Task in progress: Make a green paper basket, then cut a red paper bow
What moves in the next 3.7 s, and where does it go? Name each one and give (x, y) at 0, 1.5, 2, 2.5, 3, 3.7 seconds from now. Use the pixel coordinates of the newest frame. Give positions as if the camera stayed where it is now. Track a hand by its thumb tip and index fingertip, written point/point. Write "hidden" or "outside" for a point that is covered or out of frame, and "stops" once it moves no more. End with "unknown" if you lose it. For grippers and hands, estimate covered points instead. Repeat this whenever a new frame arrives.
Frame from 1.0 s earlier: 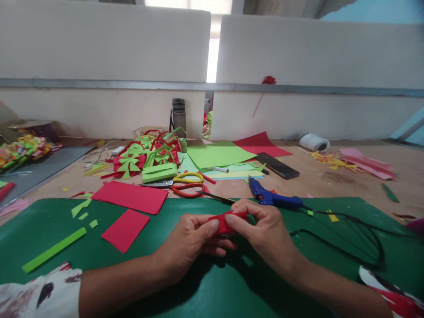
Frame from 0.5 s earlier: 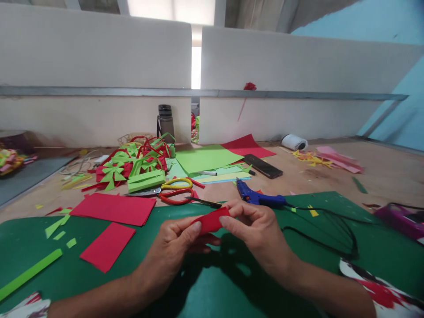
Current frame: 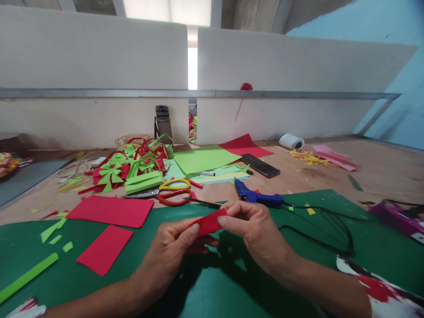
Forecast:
small folded red paper: (209, 223) (208, 225) (205, 232) (205, 232) (204, 232) (204, 225)
left hand: (204, 222)/(216, 224) (204, 223)/(216, 230) (209, 230)/(207, 242) (205, 230)/(200, 247) (201, 228)/(197, 245) (200, 231)/(199, 240)
right hand: (218, 220)/(228, 225) (215, 222)/(218, 216) (210, 229)/(212, 228) (206, 234)/(213, 249) (212, 231)/(214, 241) (214, 223)/(216, 232)

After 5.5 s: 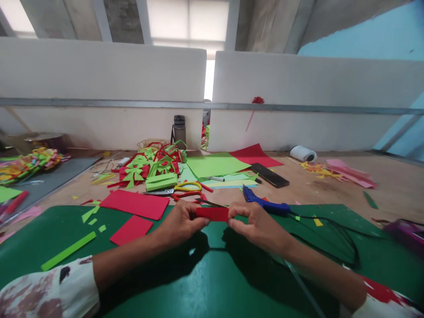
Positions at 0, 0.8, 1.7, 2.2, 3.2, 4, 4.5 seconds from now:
small folded red paper: (212, 214) (212, 204) (210, 207) (216, 215) (220, 221) stops
left hand: (209, 220)/(210, 223) (208, 212)/(205, 217) (210, 201)/(210, 210) (218, 214)/(215, 225) (224, 223)/(226, 234) stops
right hand: (232, 220)/(230, 228) (219, 208)/(221, 219) (216, 226)/(214, 218) (219, 223)/(215, 229) (224, 214)/(228, 226) stops

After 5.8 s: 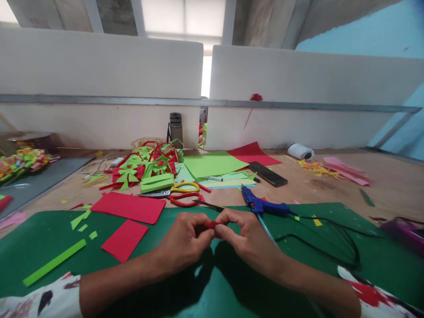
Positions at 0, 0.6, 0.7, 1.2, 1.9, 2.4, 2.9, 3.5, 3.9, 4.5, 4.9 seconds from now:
small folded red paper: (213, 225) (212, 223) (214, 220) (213, 220) (214, 246) (212, 240) (215, 242) (214, 242) (218, 228) (219, 257) (208, 238)
left hand: (215, 231)/(215, 240) (219, 230)/(219, 240) (218, 225)/(220, 239) (211, 218)/(209, 226) (212, 242)/(212, 248) (211, 237)/(214, 241) (215, 238)/(217, 252) (211, 237)/(213, 249) (202, 232)/(202, 245) (210, 259)/(214, 260) (204, 248)/(203, 249)
right hand: (217, 226)/(217, 235) (217, 220)/(219, 233) (217, 219)/(219, 230) (217, 221)/(218, 228) (219, 243)/(216, 253) (217, 233)/(214, 245) (216, 234)/(217, 249) (216, 231)/(218, 244) (222, 219)/(227, 228) (213, 244)/(215, 245) (217, 182)/(216, 177)

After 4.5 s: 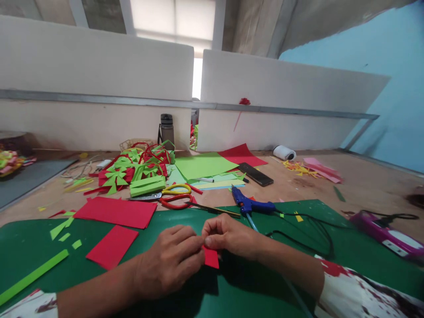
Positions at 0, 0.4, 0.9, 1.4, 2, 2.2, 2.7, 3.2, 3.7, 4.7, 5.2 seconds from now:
small folded red paper: (210, 256) (200, 239) (199, 239) (191, 251) (191, 247) stops
white marker pen: (207, 179) (207, 179) (208, 179) (218, 211) (218, 217) (220, 224) (215, 228) (211, 228) stops
left hand: (202, 259)/(205, 260) (196, 248)/(195, 250) (194, 250)/(193, 253) (184, 262)/(187, 262) (192, 291)/(190, 261) (194, 315)/(188, 264) outside/(196, 264) stops
right hand: (205, 244)/(207, 245) (208, 182)/(208, 177) (214, 184)/(213, 178) (225, 199)/(223, 204) (211, 217)/(213, 219) (211, 230)/(213, 227) (205, 234)/(207, 232) (201, 234)/(203, 234) stops

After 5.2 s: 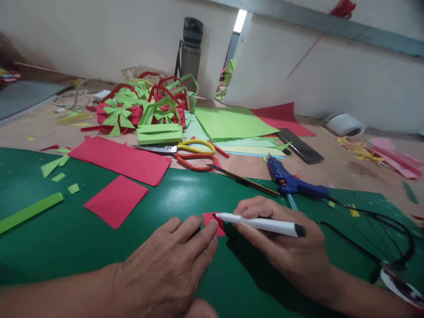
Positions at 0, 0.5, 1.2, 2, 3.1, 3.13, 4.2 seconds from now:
white marker pen: (260, 223) (265, 226) (269, 229) (274, 235) (277, 239) (277, 240) (264, 175)
left hand: outside/(218, 244) outside/(217, 246) outside/(218, 247) outside/(218, 246) outside/(218, 245) outside/(218, 245) (224, 301)/(223, 238)
right hand: (240, 223)/(243, 224) (244, 224)/(246, 225) (248, 227)/(250, 229) (252, 233)/(254, 238) (254, 234)/(259, 246) (254, 233)/(258, 243) (272, 177)/(257, 175)

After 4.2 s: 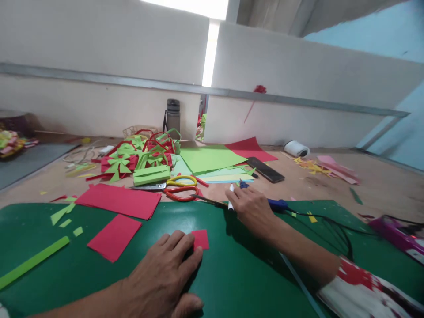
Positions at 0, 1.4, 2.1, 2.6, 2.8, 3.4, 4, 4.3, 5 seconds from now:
small folded red paper: (200, 239) (200, 234) (186, 216) (187, 220) (185, 213) (186, 196) (193, 199) (193, 200) (195, 203)
white marker pen: (231, 197) (218, 190) stops
scissors with red and yellow handles: (168, 187) (168, 187) (163, 185) (183, 170) (228, 171) (234, 225) (235, 231) (234, 234) (236, 237)
left hand: (205, 308)/(205, 255) (200, 234)/(198, 245) (184, 213)/(182, 221) (186, 217)/(181, 225) (185, 214)/(177, 219) (188, 194)/(178, 197) (196, 196)/(189, 200) (195, 197)/(187, 202) (198, 200)/(188, 205)
right hand: (236, 198)/(228, 198) (208, 232)/(210, 238) (171, 191)/(168, 184) (204, 178)/(192, 165) (223, 184)/(215, 163) (246, 246)/(212, 224) (240, 250)/(213, 230) (243, 252)/(215, 233) (243, 254)/(215, 233)

